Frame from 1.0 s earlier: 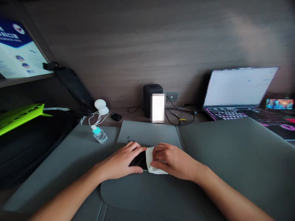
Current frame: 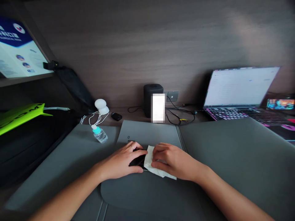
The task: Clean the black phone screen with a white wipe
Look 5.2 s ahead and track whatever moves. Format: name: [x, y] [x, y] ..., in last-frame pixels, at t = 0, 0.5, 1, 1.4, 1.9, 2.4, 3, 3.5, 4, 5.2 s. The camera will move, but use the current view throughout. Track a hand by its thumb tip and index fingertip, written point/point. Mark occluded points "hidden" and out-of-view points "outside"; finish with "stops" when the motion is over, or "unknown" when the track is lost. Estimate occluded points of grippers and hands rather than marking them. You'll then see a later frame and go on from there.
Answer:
white wipe: [156, 164] [155, 163] [154, 163] [155, 163] [153, 166] [146, 164] [145, 162] [147, 164] [164, 163] [157, 157]
left hand: [141, 169]/[150, 154] [142, 169]/[151, 154] [141, 169]/[151, 154] [141, 170]/[151, 154] [141, 169]/[150, 152] [143, 170]/[148, 149] [141, 171]/[146, 147] stops
right hand: [153, 165]/[154, 167] [153, 165]/[155, 167] [153, 166]/[155, 167] [152, 169]/[155, 168] [151, 170]/[149, 166] [148, 166]/[143, 164] [144, 163]/[140, 162] [149, 167]/[148, 171] [166, 164]/[165, 171] [157, 156]/[152, 158]

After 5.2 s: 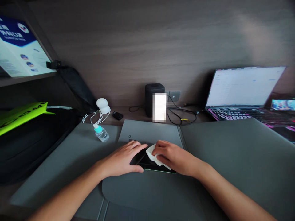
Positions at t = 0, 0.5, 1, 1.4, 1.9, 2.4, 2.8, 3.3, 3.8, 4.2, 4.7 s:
white wipe: [157, 157] [156, 157] [154, 157] [155, 156] [161, 162] [161, 162] [160, 162] [158, 160] [158, 161] [158, 163] [162, 162]
left hand: [141, 169]/[148, 146] [141, 168]/[148, 146] [141, 169]/[148, 146] [140, 169]/[147, 147] [140, 169]/[149, 151] stops
right hand: [158, 156]/[153, 157] [157, 157]/[151, 156] [160, 159]/[156, 163] [161, 158]/[155, 161] [159, 165]/[155, 162] [159, 164]/[155, 162] [159, 161]/[156, 162] [159, 161]/[154, 162] [158, 163]/[154, 163] [159, 162]/[154, 163] [161, 161]/[157, 165]

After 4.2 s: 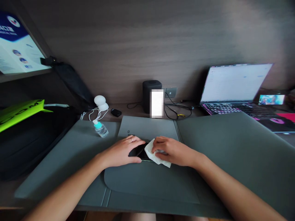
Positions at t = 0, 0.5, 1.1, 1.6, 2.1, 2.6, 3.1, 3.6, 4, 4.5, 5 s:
white wipe: [157, 153] [160, 152] [157, 154] [158, 154] [157, 153] [157, 153] [163, 154] [163, 158] stops
right hand: [158, 153]/[153, 154] [159, 152]/[156, 155] [160, 165]/[154, 153] [160, 163]/[154, 154] [159, 164]/[153, 153] [158, 155]/[154, 154] [161, 153]/[158, 154] [162, 154]/[158, 155] [162, 153]/[158, 154] [161, 155]/[158, 156] [161, 154]/[162, 154]

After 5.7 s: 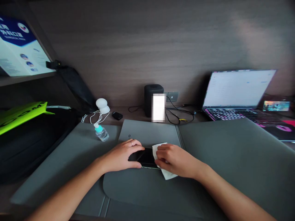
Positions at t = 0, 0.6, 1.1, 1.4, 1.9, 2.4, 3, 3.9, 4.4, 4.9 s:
white wipe: [164, 161] [164, 157] [163, 160] [158, 155] [159, 156] [160, 156] [162, 157] [157, 158] [156, 159] [161, 166]
left hand: [140, 165]/[147, 150] [140, 164]/[147, 150] [140, 165]/[147, 149] [140, 164]/[147, 149] [139, 165]/[147, 147] [139, 164]/[147, 147] [140, 164]/[147, 146] [140, 165]/[147, 145] stops
right hand: [156, 159]/[164, 164] [159, 158]/[161, 162] [160, 161]/[160, 162] [157, 156]/[156, 159] [158, 159]/[159, 164] [158, 160]/[161, 164] [159, 161]/[161, 165] [157, 166]/[154, 163] [156, 164]/[152, 161] [158, 162]/[153, 160]

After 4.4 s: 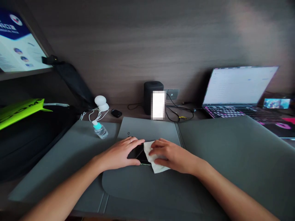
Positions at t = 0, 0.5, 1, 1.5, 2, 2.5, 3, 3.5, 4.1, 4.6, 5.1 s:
white wipe: [156, 157] [160, 164] [159, 160] [157, 159] [157, 157] [158, 158] [160, 159] [157, 161] [150, 151] [143, 155] [148, 159]
right hand: [156, 161]/[151, 159] [157, 160]/[152, 158] [158, 156]/[156, 160] [159, 157]/[154, 160] [160, 156]/[154, 159] [160, 156]/[154, 159] [159, 157]/[153, 158] [157, 158]/[149, 159] [152, 161]/[144, 156] [146, 164]/[138, 160] [148, 162]/[141, 161]

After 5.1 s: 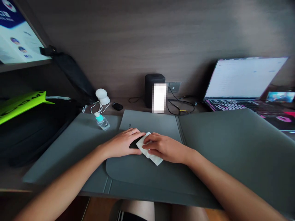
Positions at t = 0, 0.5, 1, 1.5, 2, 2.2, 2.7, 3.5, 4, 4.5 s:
white wipe: [149, 149] [158, 151] [156, 149] [164, 151] [164, 150] [167, 156] [162, 151] [150, 146] [149, 144] [152, 142]
right hand: [149, 151]/[143, 150] [153, 151]/[147, 148] [153, 144]/[152, 146] [159, 145]/[158, 148] [160, 146]/[159, 148] [161, 150]/[159, 153] [157, 147]/[153, 151] [154, 146]/[144, 148] [152, 149]/[147, 149] [150, 153]/[151, 152]

